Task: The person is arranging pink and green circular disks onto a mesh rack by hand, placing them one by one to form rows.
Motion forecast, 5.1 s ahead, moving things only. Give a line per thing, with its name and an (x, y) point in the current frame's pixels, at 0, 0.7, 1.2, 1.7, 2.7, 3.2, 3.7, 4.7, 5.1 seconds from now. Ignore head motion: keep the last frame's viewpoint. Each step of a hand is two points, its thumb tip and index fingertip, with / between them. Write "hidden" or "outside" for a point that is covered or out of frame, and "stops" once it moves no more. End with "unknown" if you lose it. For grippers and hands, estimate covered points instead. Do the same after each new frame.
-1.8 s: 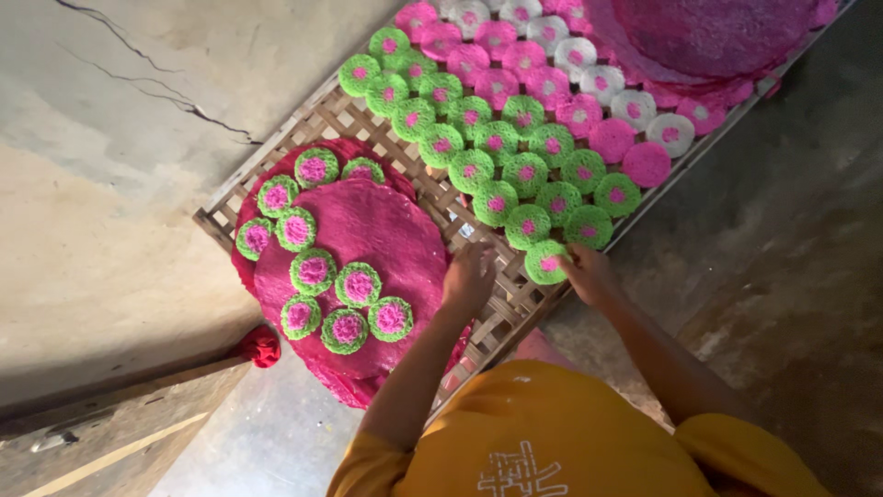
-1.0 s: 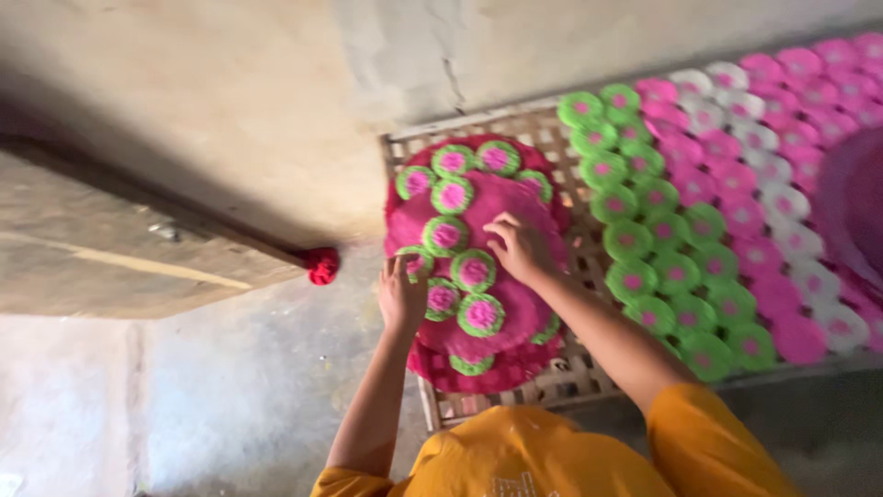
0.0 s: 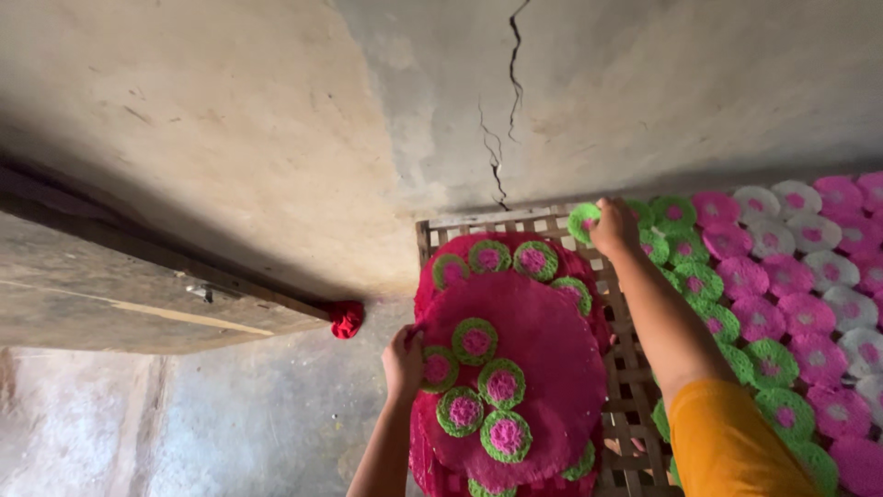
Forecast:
green disk with pink center: (475, 341) (456, 331) (579, 255) (597, 260) stops
green disk with pink center: (436, 369) (436, 369) (436, 369) (436, 369) (436, 369) (436, 369) (436, 369) (411, 362) (448, 378)
green disk with pink center: (502, 384) (502, 384) (502, 384) (492, 370) (603, 302) stops
green disk with pink center: (461, 411) (461, 411) (461, 411) (461, 411) (441, 416) (587, 346) (608, 340) stops
green disk with pink center: (506, 436) (506, 436) (506, 436) (506, 436) (506, 436) (483, 428) (503, 428) (572, 366) (605, 374)
round pink mesh sheet: (510, 373) (495, 369) (489, 370) (481, 373) stops
left hand: (417, 334)/(416, 327) (397, 357)/(394, 357) (418, 337)/(411, 321) (503, 377)/(494, 368) (452, 414)/(450, 390) (489, 431)/(483, 396) (519, 431)/(506, 432) (407, 366)/(396, 360) (451, 382)/(446, 377)
right hand: (594, 219)/(599, 203) (454, 343)/(447, 333) (580, 249)/(592, 238) (553, 304)/(566, 308) (539, 371)/(540, 357) (585, 346)/(600, 334) (566, 385)/(594, 349) (579, 376)/(583, 376) (610, 387)/(636, 373)

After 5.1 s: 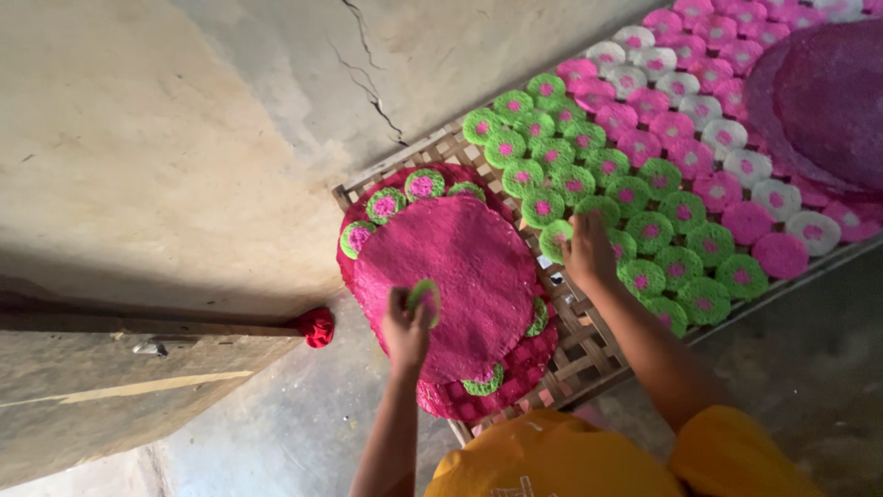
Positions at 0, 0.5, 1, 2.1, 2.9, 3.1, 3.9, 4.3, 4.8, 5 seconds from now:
green disk with pink center: (424, 301) (566, 283) (586, 264) stops
green disk with pink center: (465, 192) (465, 192) (465, 192) (465, 192) (577, 263) (591, 321) (592, 285) stops
green disk with pink center: hidden hidden hidden (494, 278) (494, 278) (494, 278) (607, 351) (623, 342) (607, 313) (607, 313)
green disk with pink center: hidden hidden hidden (517, 318) (517, 318) (517, 318) (517, 318) (528, 325) (539, 264) (489, 163)
round pink mesh sheet: (444, 287) (439, 285) (485, 280) (859, 110) (859, 110) (859, 110) (859, 110) (859, 110) hidden hidden
round pink mesh sheet: hidden hidden (463, 318) (463, 318) (463, 318) (463, 318) (463, 318) (463, 318) (463, 318) (467, 299)
left hand: (425, 298)/(419, 298) (518, 346)/(498, 294) (540, 307)/(541, 295) (451, 220)/(433, 210) (517, 272)/(502, 238) (486, 277)/(480, 255) (537, 333)/(528, 291) (529, 319)/(518, 306) (410, 327)/(399, 317) (393, 320)/(396, 310)
right hand: (561, 244)/(574, 220) (569, 279)/(570, 263) (558, 271)/(545, 269) (705, 125)/(710, 112) (584, 252)/(575, 246) (594, 311)/(596, 294) (613, 350)/(615, 335) (620, 344)/(628, 319) (538, 264)/(541, 248) (487, 164)/(493, 146)

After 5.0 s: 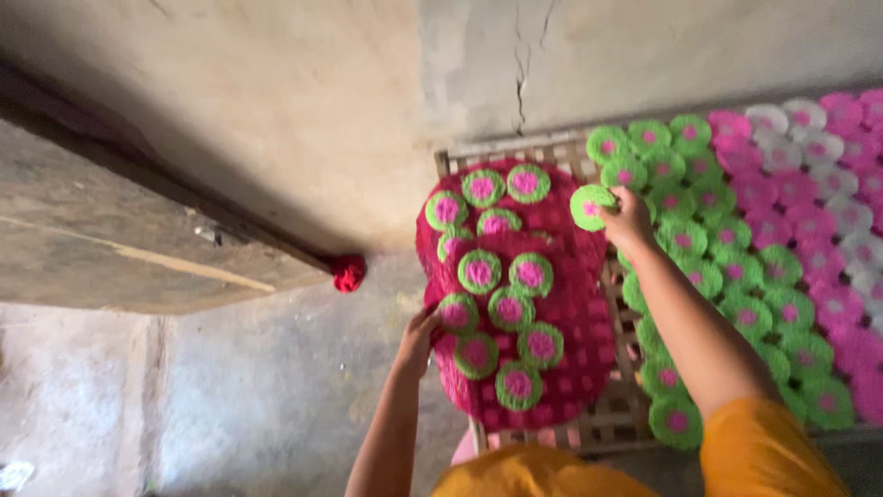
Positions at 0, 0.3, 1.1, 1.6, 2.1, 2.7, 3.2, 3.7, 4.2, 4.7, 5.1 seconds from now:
green disk with pink center: (592, 207) (559, 160) (550, 149) stops
green disk with pink center: (531, 273) (531, 273) (522, 248) (521, 216) (524, 220) (540, 268) (520, 166) (516, 153) stops
green disk with pink center: (479, 271) (479, 271) (472, 239) (475, 210) (476, 214) (492, 264) (495, 267) (465, 210) (483, 165) stops
green disk with pink center: (457, 313) (457, 313) (450, 282) (449, 236) (451, 239) (460, 292) (460, 292) (460, 292) (460, 292) (466, 255) (459, 174)
green disk with pink center: (509, 309) (509, 309) (496, 279) (497, 245) (500, 250) (513, 307) stops
green disk with pink center: (475, 355) (475, 355) (462, 321) (461, 281) (463, 284) (478, 355) stops
green disk with pink center: (539, 345) (539, 345) (522, 316) (521, 279) (523, 284) (541, 348) stops
green disk with pink center: (517, 385) (517, 385) (496, 350) (496, 313) (499, 316) (516, 386) stops
green disk with pink center: (446, 210) (446, 210) (446, 210) (446, 210) (429, 211) (427, 262) stops
green disk with pink center: (481, 188) (481, 188) (481, 188) (473, 187) (464, 186) (465, 232) stops
green disk with pink center: (527, 182) (527, 182) (527, 182) (527, 182) (518, 180) (520, 225) stops
round pink mesh sheet: (521, 331) (519, 334) (505, 293) (502, 263) (502, 268) (523, 321) stops
left hand: (435, 314)/(441, 305) (428, 316)/(436, 308) (421, 290)/(422, 286) (434, 298)/(424, 286) (445, 307)/(430, 287) (477, 299)/(463, 274) (491, 269)/(475, 265) (480, 224)/(466, 221) (450, 307)/(433, 304) (459, 260)/(449, 260) (437, 325)/(421, 315)
right hand: (592, 209)/(606, 194) (566, 156)/(574, 141) (562, 235)/(566, 234) (571, 228)/(573, 198) (571, 239)/(570, 210) (549, 283)/(543, 273) (524, 167)/(526, 154) (488, 193)/(485, 206) (491, 165)/(483, 149) (463, 251)/(465, 255) (462, 174)/(458, 159)

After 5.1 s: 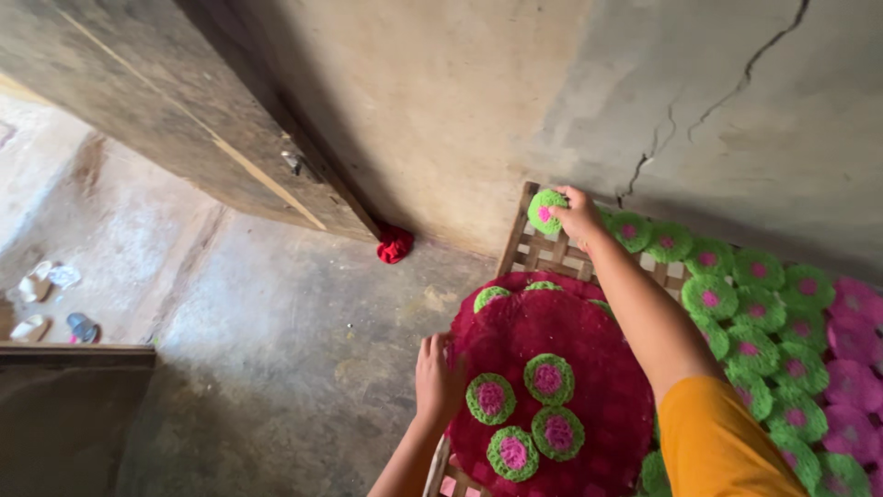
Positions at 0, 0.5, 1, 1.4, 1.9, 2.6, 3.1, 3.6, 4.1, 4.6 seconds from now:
green disk with pink center: (548, 378) (548, 378) (588, 326) (641, 276) (652, 263) stops
green disk with pink center: (490, 398) (490, 398) (490, 398) (490, 398) (490, 398) (490, 398) (490, 398) (490, 398) (478, 397) (531, 236)
green disk with pink center: (557, 432) (557, 432) (557, 432) (557, 432) (555, 422) (602, 254) (611, 252) stops
green disk with pink center: (512, 453) (512, 453) (512, 453) (512, 453) (512, 453) (532, 471) (543, 270) (564, 244) (574, 240) (574, 240)
round pink mesh sheet: (552, 393) (548, 390) (541, 394) (544, 398) (544, 398) (544, 398) (544, 398) (544, 398) (531, 387) (531, 394)
left hand: (462, 354)/(451, 337) (459, 372)/(452, 368) (452, 387)/(446, 374) (446, 407)/(434, 380) (508, 425)/(509, 393) (541, 469)/(536, 446) (550, 291)/(535, 261) (455, 394)/(437, 362) (449, 392)/(447, 384) (442, 391)/(432, 373)
right hand: (549, 208)/(552, 191) (520, 335)/(527, 320) (596, 318)/(591, 321) (651, 278)/(654, 259) (563, 431)/(558, 408) (604, 253)/(615, 239) (561, 248)/(545, 254) (569, 239)/(564, 217) (493, 410)/(487, 399) (533, 233)/(536, 222)

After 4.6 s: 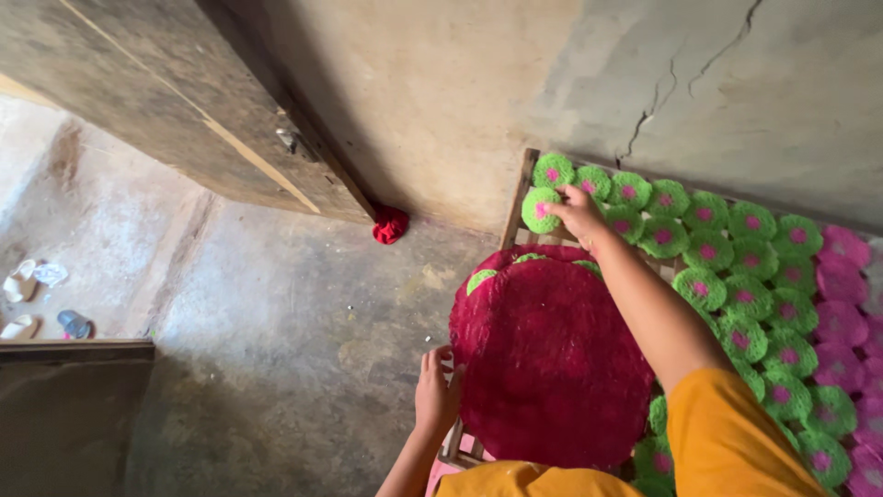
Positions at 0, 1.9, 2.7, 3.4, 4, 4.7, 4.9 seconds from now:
green disk with pink center: (542, 210) (552, 192) stops
green disk with pink center: (480, 280) (480, 280) (480, 280) (480, 280) (474, 331) (567, 239) (567, 236)
green disk with pink center: (528, 258) (528, 258) (528, 258) (503, 294) (610, 250) (617, 248) (619, 248)
green disk with pink center: (586, 266) (587, 282) (655, 271) (661, 259) stops
round pink mesh sheet: (552, 364) outside outside stops
left hand: (462, 367)/(450, 349) (600, 270)/(568, 256) (470, 367)/(457, 356) (453, 347)/(441, 333) (468, 329)/(463, 324) (526, 345)/(521, 316) (539, 342)/(531, 330)
right hand: (545, 206)/(547, 196) outside (661, 271)/(674, 246) (507, 302)/(505, 295) (611, 246)/(630, 226) (566, 238)/(576, 225) (573, 238)/(583, 212)

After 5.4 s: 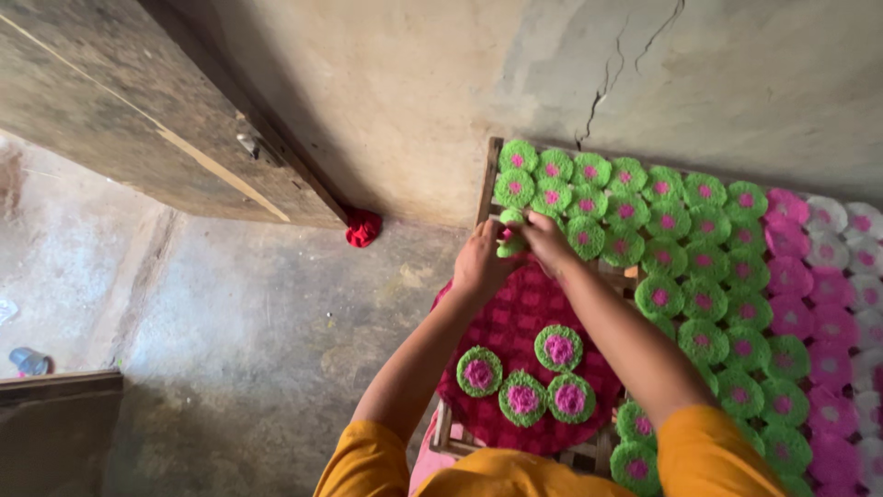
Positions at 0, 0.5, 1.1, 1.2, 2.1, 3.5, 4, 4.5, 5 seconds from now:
green disk with pink center: (510, 235) (505, 220) (516, 215) stops
green disk with pink center: (479, 371) (482, 369) (590, 313) (609, 281) (632, 278) stops
green disk with pink center: (557, 348) (557, 348) (557, 348) (557, 348) (539, 344) (626, 323) stops
green disk with pink center: (521, 398) (521, 398) (521, 398) (521, 398) (521, 398) (508, 375) (512, 393) (575, 401) (618, 414)
green disk with pink center: (570, 399) (570, 399) (570, 399) (570, 399) hidden (546, 353) (615, 359) stops
round pink mesh sheet: (527, 352) (527, 352) (527, 352) (527, 352) (506, 354) (506, 329) (506, 329) (506, 329) (493, 330)
left hand: (520, 259)/(500, 232) (477, 366)/(478, 342) (560, 310)/(556, 299) (539, 288)/(534, 272) (437, 365)/(430, 342) (494, 361)/(505, 348) (501, 385)/(498, 370) (551, 422)/(561, 381) (507, 404)/(523, 391)
right hand: (515, 222)/(512, 223) (515, 215)/(514, 190) (592, 301)/(573, 299) (607, 276)/(607, 268) (532, 368)/(533, 346) (546, 360)/(550, 354) (615, 352)/(631, 346) (580, 397)/(572, 390) (604, 406)/(633, 396)

